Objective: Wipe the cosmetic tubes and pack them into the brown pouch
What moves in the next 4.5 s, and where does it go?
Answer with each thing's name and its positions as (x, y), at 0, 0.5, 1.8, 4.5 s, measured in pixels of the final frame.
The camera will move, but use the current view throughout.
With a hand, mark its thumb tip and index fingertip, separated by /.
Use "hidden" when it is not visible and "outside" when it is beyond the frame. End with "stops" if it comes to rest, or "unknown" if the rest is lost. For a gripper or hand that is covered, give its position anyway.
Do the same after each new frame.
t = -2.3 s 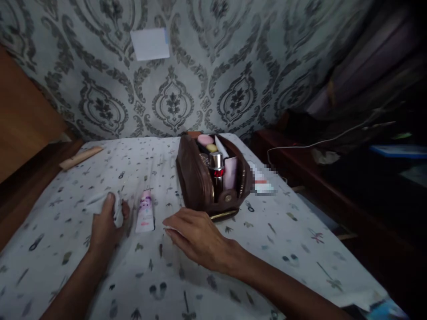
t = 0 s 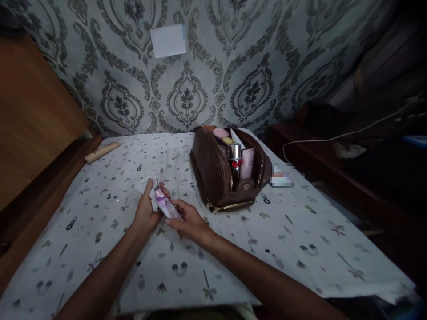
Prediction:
white wiping cloth: (148, 191) (168, 198) (161, 197) hidden
pink and white cosmetic tube: (167, 204) (173, 188) (196, 194) (243, 212)
left hand: (153, 178)/(162, 185) (179, 193)/(181, 192) (172, 198)/(168, 199) unknown
right hand: (163, 222)/(165, 205) (172, 208)/(165, 199) (192, 193)/(195, 195) (255, 211)/(227, 217)

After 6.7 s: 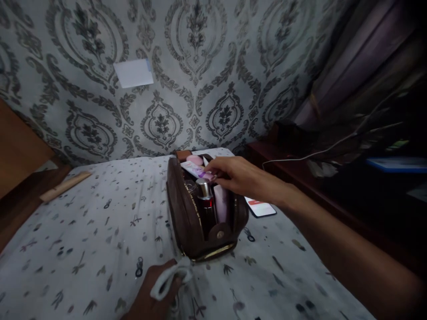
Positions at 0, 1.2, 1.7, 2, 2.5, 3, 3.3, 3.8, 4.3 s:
white wiping cloth: (172, 281) (67, 192) (87, 216) (110, 243) (76, 251) (92, 260) (106, 293) (103, 286) (100, 272)
beige cosmetic tube: (65, 186) (70, 185) (118, 256) outside outside (93, 319) (106, 308) (105, 307) (101, 303)
left hand: (176, 274)/(176, 266) (80, 189)/(77, 193) unknown
right hand: (214, 176)/(203, 174) (117, 274)/(118, 266) (132, 242)/(130, 237) (103, 316)/(115, 261) outside/(102, 316) (116, 306)/(115, 296) (118, 310)/(114, 289) (122, 302)/(110, 296) (110, 305)/(125, 274)

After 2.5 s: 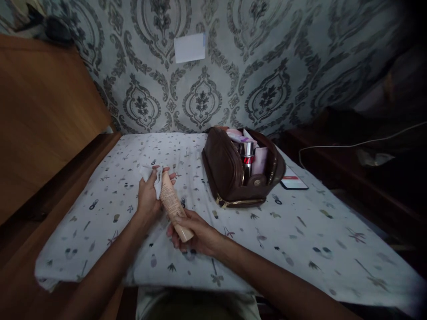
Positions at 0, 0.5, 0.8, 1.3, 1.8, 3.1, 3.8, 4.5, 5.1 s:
white wiping cloth: (151, 178) (159, 187) (173, 205) (169, 202) (170, 190) (153, 180) (154, 182) (150, 181) (146, 180)
beige cosmetic tube: (174, 207) (192, 196) (196, 196) (194, 196) (189, 190) (181, 193) (187, 195) (183, 193) (188, 199)
left hand: (158, 169)/(158, 167) (155, 174)/(172, 174) (184, 190)/(188, 193) (170, 182)/(185, 192) (174, 182)/(181, 194) (155, 176)/(160, 173) (159, 174)/(159, 173) unknown
right hand: (175, 216)/(171, 216) (191, 201)/(178, 208) (191, 204)/(176, 205) (193, 202)/(173, 209) (185, 202)/(184, 198) (185, 208)/(179, 191) (187, 195)/(178, 213) (183, 211)/(180, 209) (185, 198)/(183, 209)

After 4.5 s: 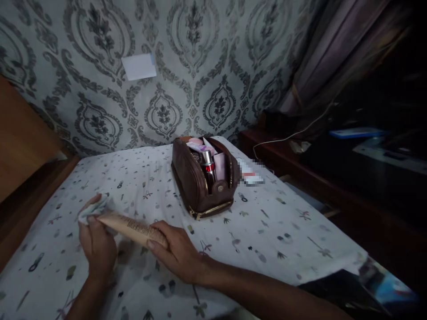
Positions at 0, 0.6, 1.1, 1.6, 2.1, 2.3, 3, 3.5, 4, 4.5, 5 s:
white wiping cloth: (106, 214) (101, 214) (122, 202) (149, 215) (168, 226) (151, 212) (166, 223) (153, 218) (156, 218) (155, 221) (141, 230)
beige cosmetic tube: (132, 229) (143, 232) (148, 223) (159, 207) (158, 204) (152, 217) (156, 210) (151, 217) (153, 213) (147, 217) (149, 214)
right hand: (147, 242)/(147, 237) (151, 224)/(151, 237) (150, 227)/(147, 216) (168, 206)/(159, 198) (167, 206)/(156, 208) (158, 212)/(152, 212) (165, 209)/(159, 205) (155, 222)/(156, 214) (162, 213)/(157, 204) (154, 227)/(153, 211) (147, 239)/(153, 204)

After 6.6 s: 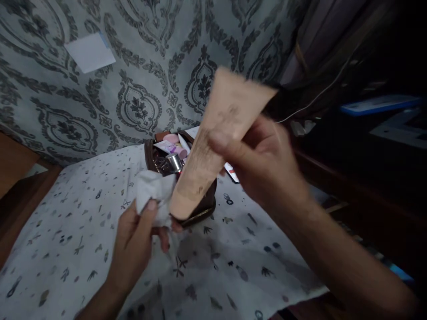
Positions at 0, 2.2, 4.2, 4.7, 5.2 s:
white wiping cloth: (155, 194) (157, 155) (137, 139) (144, 127) (140, 122)
beige cosmetic tube: (217, 142) (174, 174) stops
brown leather pouch: (180, 178) (186, 188) (185, 184) stops
left hand: (159, 196)/(162, 202) (162, 162)/(158, 152) (147, 134)/(148, 139) (153, 125)/(152, 129) (149, 119)/(149, 120)
right hand: (204, 130)/(203, 127) (175, 153)/(170, 151) (174, 120)/(174, 136) (166, 119)/(167, 125) (162, 115)/(167, 118)

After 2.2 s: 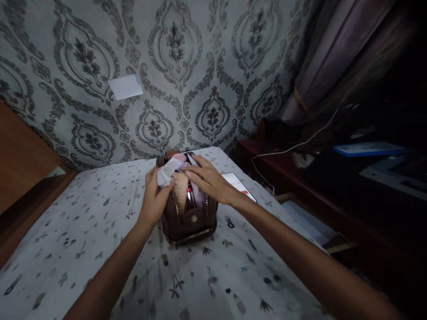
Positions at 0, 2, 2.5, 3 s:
white wiping cloth: (168, 172) (151, 154) (158, 145) (156, 141)
left hand: (172, 177)/(169, 169) (160, 151)/(160, 155) (166, 143)/(164, 147) (165, 139)/(163, 139)
right hand: (184, 172)/(179, 168) (185, 142)/(183, 155) (178, 140)/(178, 144) (175, 137)/(179, 139)

